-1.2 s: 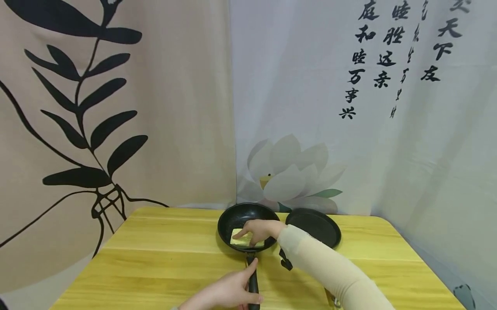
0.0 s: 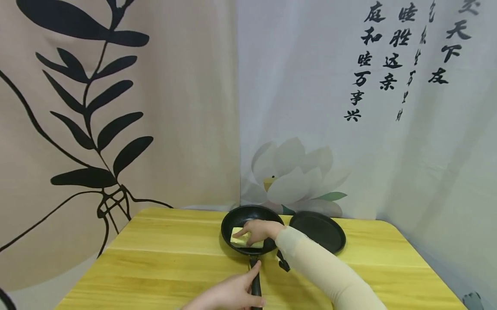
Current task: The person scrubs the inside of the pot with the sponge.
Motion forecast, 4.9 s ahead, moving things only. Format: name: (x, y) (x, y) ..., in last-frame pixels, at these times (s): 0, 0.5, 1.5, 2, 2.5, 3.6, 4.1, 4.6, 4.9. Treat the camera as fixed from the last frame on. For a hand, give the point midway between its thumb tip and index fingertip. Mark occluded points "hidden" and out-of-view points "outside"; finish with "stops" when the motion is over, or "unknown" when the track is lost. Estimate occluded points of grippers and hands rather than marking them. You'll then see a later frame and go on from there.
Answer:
yellow sponge: (247, 238) (247, 237) (246, 234) (245, 232) (247, 230) (259, 231) (260, 235) (259, 238) (258, 239)
right hand: (235, 242) (236, 241) (234, 239) (234, 236) (235, 232) (246, 229) (246, 233) (245, 237) (244, 239)

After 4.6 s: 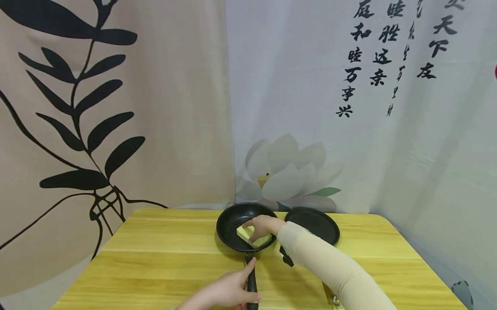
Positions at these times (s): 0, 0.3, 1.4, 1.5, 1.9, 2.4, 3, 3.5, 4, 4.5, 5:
yellow sponge: (254, 235) (253, 236) (242, 237) (241, 236) (240, 236) (240, 234) (240, 229) (241, 227) (247, 225) (255, 227) (255, 231)
right hand: (240, 235) (239, 236) (229, 238) (228, 237) (226, 235) (226, 232) (229, 228) (230, 226) (236, 223) (243, 225) (242, 230)

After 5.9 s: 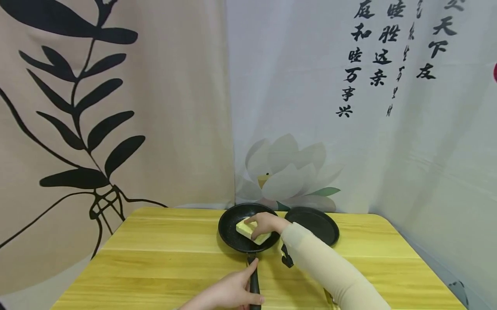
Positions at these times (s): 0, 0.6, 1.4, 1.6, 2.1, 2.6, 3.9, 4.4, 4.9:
yellow sponge: (253, 230) (258, 224) (263, 214) (269, 210) (284, 204) (296, 205) (333, 207) (348, 216) (354, 220)
right hand: (243, 231) (248, 224) (255, 213) (260, 208) (275, 202) (287, 202) (326, 207) (340, 213) (345, 217)

